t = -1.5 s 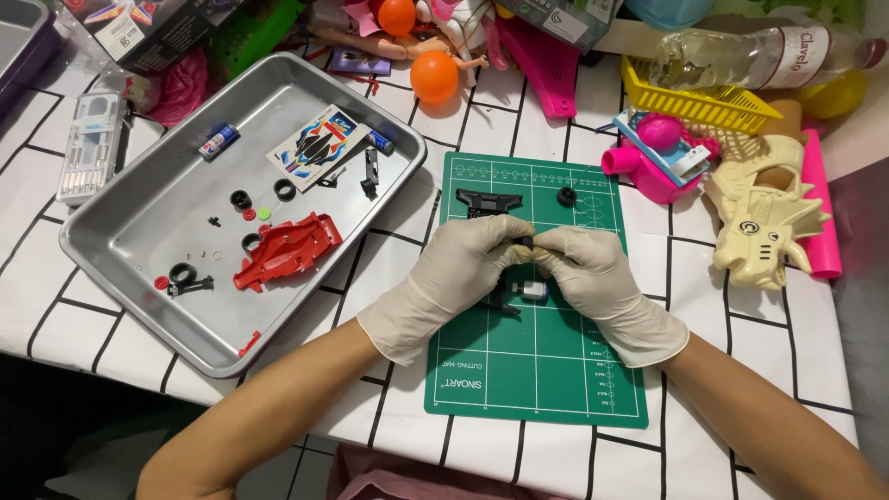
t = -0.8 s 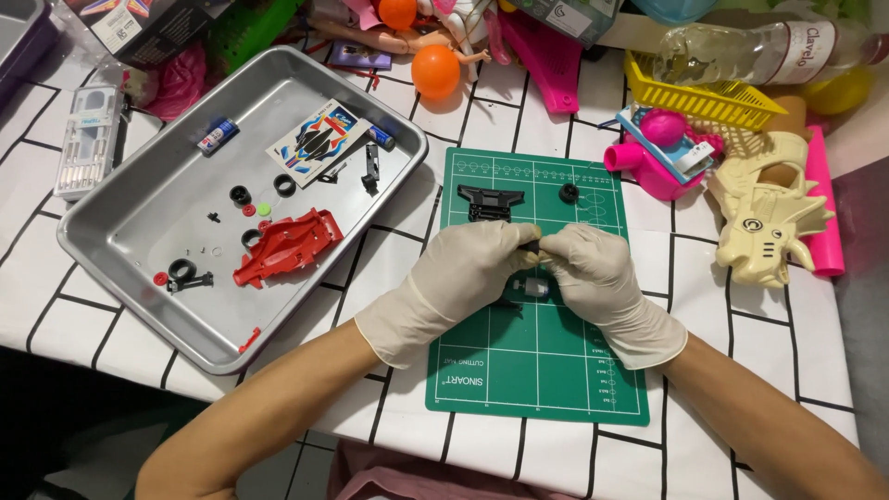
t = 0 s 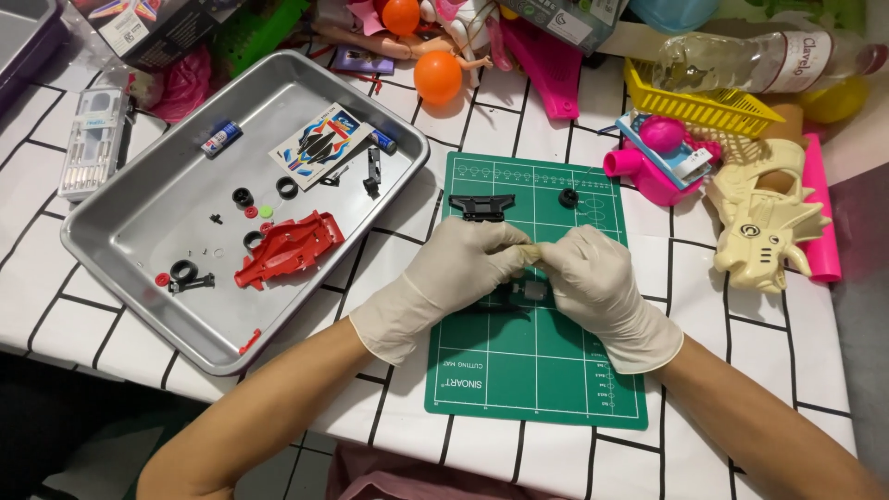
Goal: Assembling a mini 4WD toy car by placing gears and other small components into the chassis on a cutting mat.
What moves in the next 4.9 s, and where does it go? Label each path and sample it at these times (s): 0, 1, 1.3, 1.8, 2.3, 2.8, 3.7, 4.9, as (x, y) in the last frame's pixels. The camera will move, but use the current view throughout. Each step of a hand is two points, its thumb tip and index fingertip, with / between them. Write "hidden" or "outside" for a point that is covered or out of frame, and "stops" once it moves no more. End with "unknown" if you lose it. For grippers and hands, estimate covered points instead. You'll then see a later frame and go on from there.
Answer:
black wheel hub with axle: hidden (535, 251) (531, 250) (532, 250) (533, 245) (532, 233) (532, 234) (541, 229)
black rubber tire: (288, 187) (288, 187) (288, 187) (288, 187) (288, 187) (288, 187) hidden (526, 216)
left hand: (529, 253)/(533, 244) (536, 261)/(540, 236) (531, 261)/(534, 238) (534, 259)/(533, 237) (529, 254)/(541, 227) (436, 228)/(455, 181) (290, 176)/(295, 171) (533, 231)/(539, 197)
right hand: (542, 247)/(540, 258) (537, 252)/(533, 260) (536, 252)/(533, 260) (535, 252)/(533, 263) (535, 247)/(537, 254) (532, 245)/(532, 238) (530, 248)/(526, 239) (547, 232)/(541, 234)

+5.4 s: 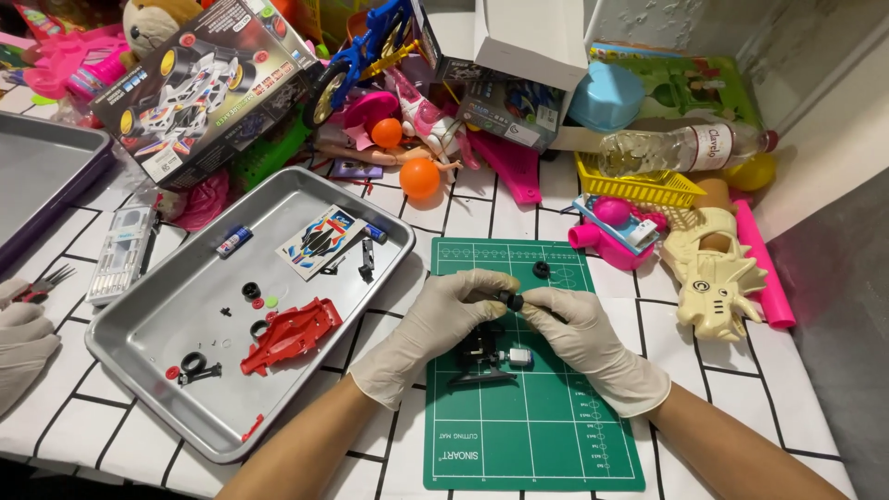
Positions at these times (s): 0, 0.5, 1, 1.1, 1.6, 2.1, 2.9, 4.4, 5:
black rubber tire: (504, 296) (510, 304) (508, 308) (508, 307) (509, 310) (513, 308) (513, 308) (510, 313) (511, 316)
left hand: (515, 312)/(518, 281) (516, 319)/(520, 290) (516, 322)/(521, 293) (517, 321)/(521, 293) (515, 322)/(522, 294) (512, 316)/(518, 291) (515, 320)/(519, 290) (512, 323)/(516, 298) (512, 326)/(518, 299)

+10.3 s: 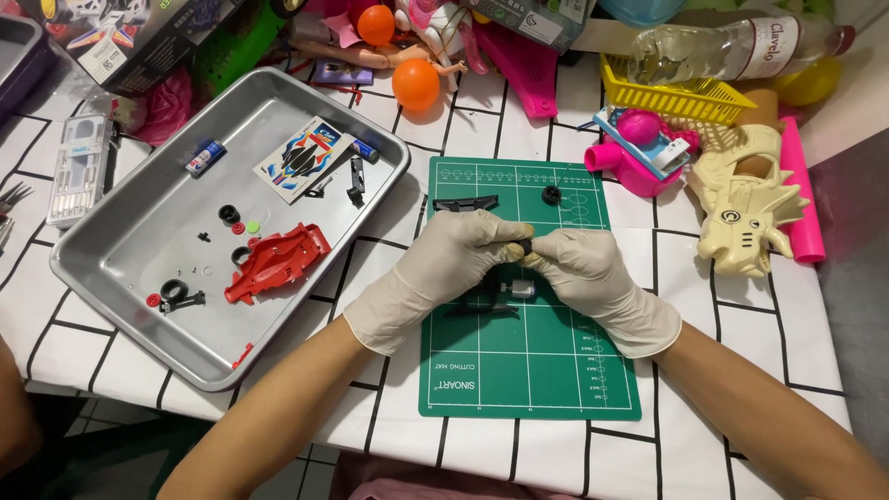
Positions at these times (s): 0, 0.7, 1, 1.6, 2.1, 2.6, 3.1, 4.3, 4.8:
left hand: (520, 252)/(531, 226) (524, 271)/(533, 234) (524, 265)/(536, 237) (519, 253)/(539, 230) (521, 260)/(536, 229) (524, 262)/(538, 233) (521, 262)/(532, 235) (520, 255)/(534, 235) (523, 263)/(531, 235)

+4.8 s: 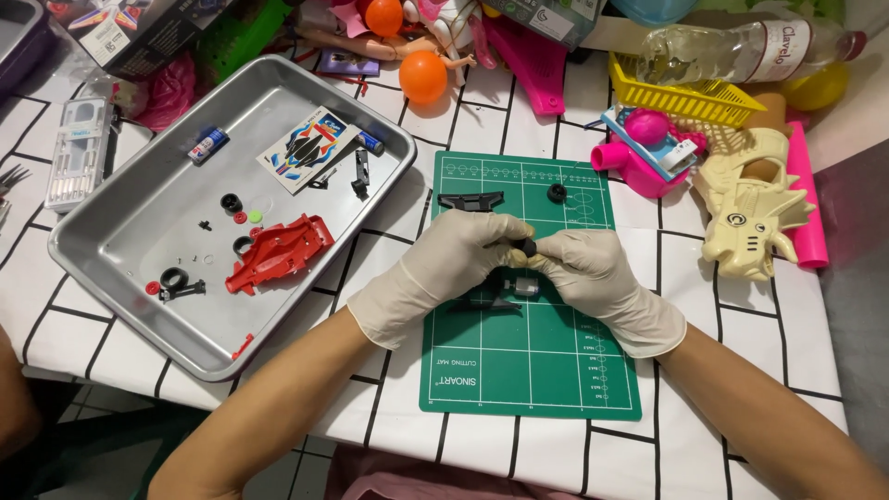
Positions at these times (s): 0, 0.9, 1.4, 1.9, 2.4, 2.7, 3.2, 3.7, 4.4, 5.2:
left hand: (528, 260)/(537, 232) (527, 259)/(534, 236) (532, 263)/(532, 239) (532, 264)/(533, 254) (534, 256)/(535, 248) (536, 250)/(533, 225) (530, 270)/(530, 242) (532, 268)/(532, 240) (523, 253)/(530, 231) (528, 249)/(538, 218)

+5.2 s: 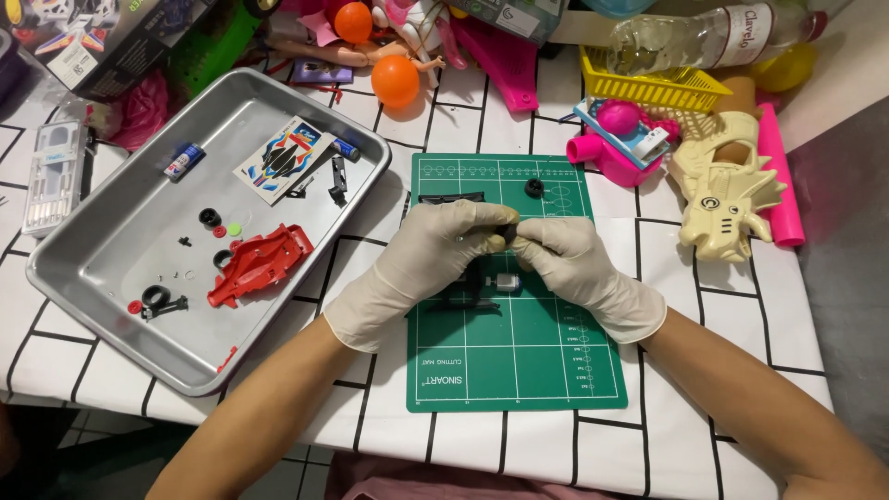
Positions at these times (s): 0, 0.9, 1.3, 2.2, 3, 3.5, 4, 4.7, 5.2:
left hand: (507, 245)/(513, 214) (505, 251)/(512, 227) (506, 256)/(517, 234) (499, 242)/(509, 210) (499, 244)/(522, 212) (505, 246)/(510, 224) (504, 241)/(516, 209) (504, 244)/(510, 221) (506, 241)/(519, 215)

